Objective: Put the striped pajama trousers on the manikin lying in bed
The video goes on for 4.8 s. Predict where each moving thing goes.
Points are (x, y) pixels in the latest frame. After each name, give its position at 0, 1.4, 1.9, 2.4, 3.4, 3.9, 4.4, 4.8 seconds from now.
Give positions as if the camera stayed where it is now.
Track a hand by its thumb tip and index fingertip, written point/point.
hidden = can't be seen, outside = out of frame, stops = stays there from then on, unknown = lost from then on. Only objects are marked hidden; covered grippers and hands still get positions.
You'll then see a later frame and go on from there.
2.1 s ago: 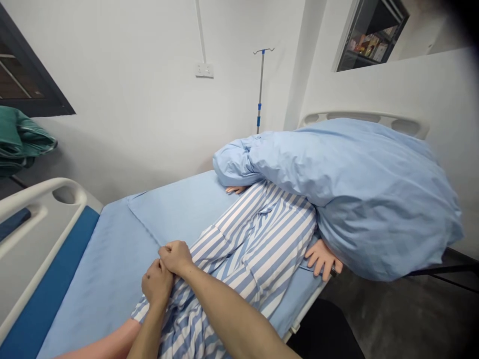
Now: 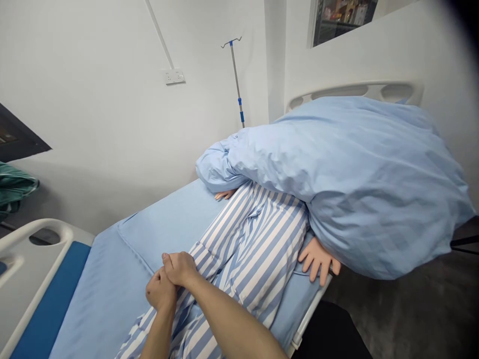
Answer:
right hand: (165, 256)/(167, 266) (184, 230)/(187, 239) (186, 229)/(188, 238) (189, 221)/(193, 233) (199, 212)/(203, 223) (199, 213)/(204, 223) (208, 194)/(214, 202) (212, 199)/(216, 208)

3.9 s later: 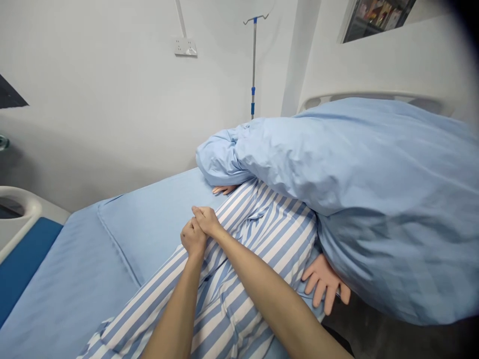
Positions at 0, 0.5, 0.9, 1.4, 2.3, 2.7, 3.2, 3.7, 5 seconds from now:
blue and white striped pajama trousers: (232, 269) (235, 267) (236, 269) (229, 279) (231, 285) (227, 292) (219, 304) (224, 297) (228, 293)
left hand: (194, 220)/(202, 228) (198, 221)/(199, 232) (202, 221)/(201, 233) (93, 314)/(90, 342) (97, 324)/(106, 328) (90, 332)/(103, 330) (16, 339)/(46, 347) (91, 311)/(114, 311) (97, 265)/(115, 272)
right hand: (194, 208)/(198, 221) (208, 187)/(213, 198) (211, 194)/(214, 204) (210, 196)/(213, 206) (115, 280)/(127, 288) (95, 312)/(104, 320) (87, 302)/(101, 316) (100, 289)/(109, 305) (137, 258)/(144, 274)

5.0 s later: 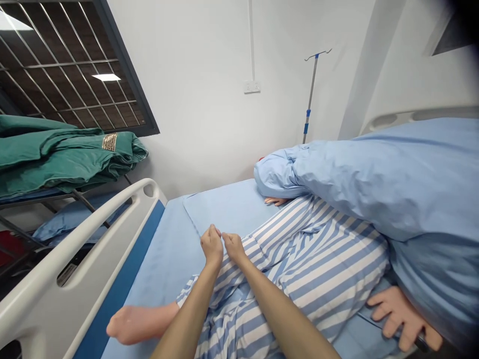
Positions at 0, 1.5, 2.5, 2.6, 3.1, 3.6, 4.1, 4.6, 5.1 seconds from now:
blue and white striped pajama trousers: (292, 277) (288, 273) (291, 271) (287, 270) (287, 272) (291, 267) (295, 261) stops
left hand: (211, 228)/(218, 235) (226, 238)/(229, 248) unknown
right hand: (225, 233)/(227, 245) (239, 227)/(241, 238) (245, 219)/(245, 232) (245, 220)/(245, 233) (257, 197)/(257, 210) (265, 206)/(264, 217) (266, 205)/(264, 217) (265, 208)/(265, 218) (272, 198)/(276, 209)

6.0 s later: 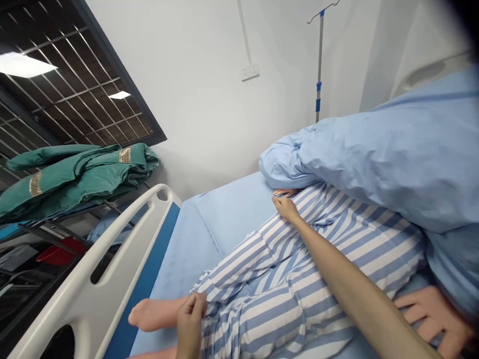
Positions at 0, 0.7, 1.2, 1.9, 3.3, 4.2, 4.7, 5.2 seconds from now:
blue and white striped pajama trousers: (303, 274) (301, 284) (297, 276) (294, 271) (299, 275) (297, 266) (298, 264) (300, 256)
left hand: (202, 294)/(198, 316) (212, 308)/(205, 325) (206, 304)/(201, 321) (193, 266)/(200, 274) (201, 259)/(197, 272) (219, 244)/(225, 253) (220, 245)/(223, 255) (213, 240)/(215, 250)
right hand: (273, 198)/(276, 208) (247, 216)/(251, 227) (192, 267)/(197, 277) (197, 254)/(200, 267) (217, 238)/(221, 250) (218, 239)/(224, 249) (231, 230)/(239, 235) (234, 231)/(241, 236)

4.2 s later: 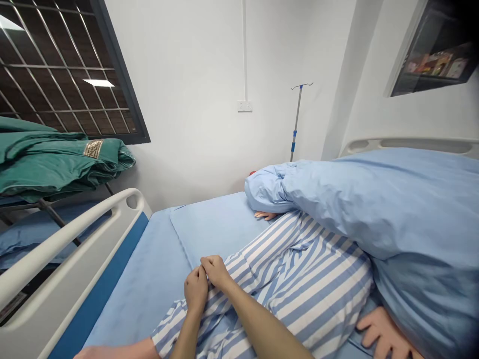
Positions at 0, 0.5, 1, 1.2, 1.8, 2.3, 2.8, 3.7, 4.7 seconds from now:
blue and white striped pajama trousers: (283, 289) (283, 287) (285, 278) (285, 277) (286, 287) (284, 283) (285, 286) (283, 286) (281, 289)
left hand: (203, 265)/(207, 276) (203, 265)/(206, 278) (197, 260)/(199, 272) (207, 239)/(208, 251) (221, 248)/(228, 254) (221, 249)/(227, 259) (223, 250)/(228, 259) (239, 239)/(243, 247) (245, 243)/(244, 252)
right hand: (204, 259)/(209, 271) (218, 249)/(226, 255) (221, 250)/(228, 256) (223, 245)/(230, 253) (227, 242)/(226, 256) (227, 227)/(231, 239) (238, 231)/(241, 243) (241, 230)/(244, 241) (253, 221)/(256, 229)

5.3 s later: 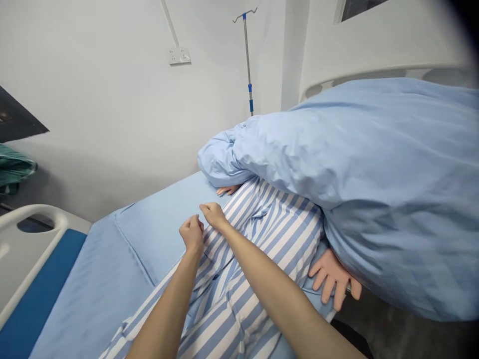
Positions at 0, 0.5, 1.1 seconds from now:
right hand: (202, 205)/(206, 214) (200, 208)/(207, 216) (214, 198)/(221, 205)

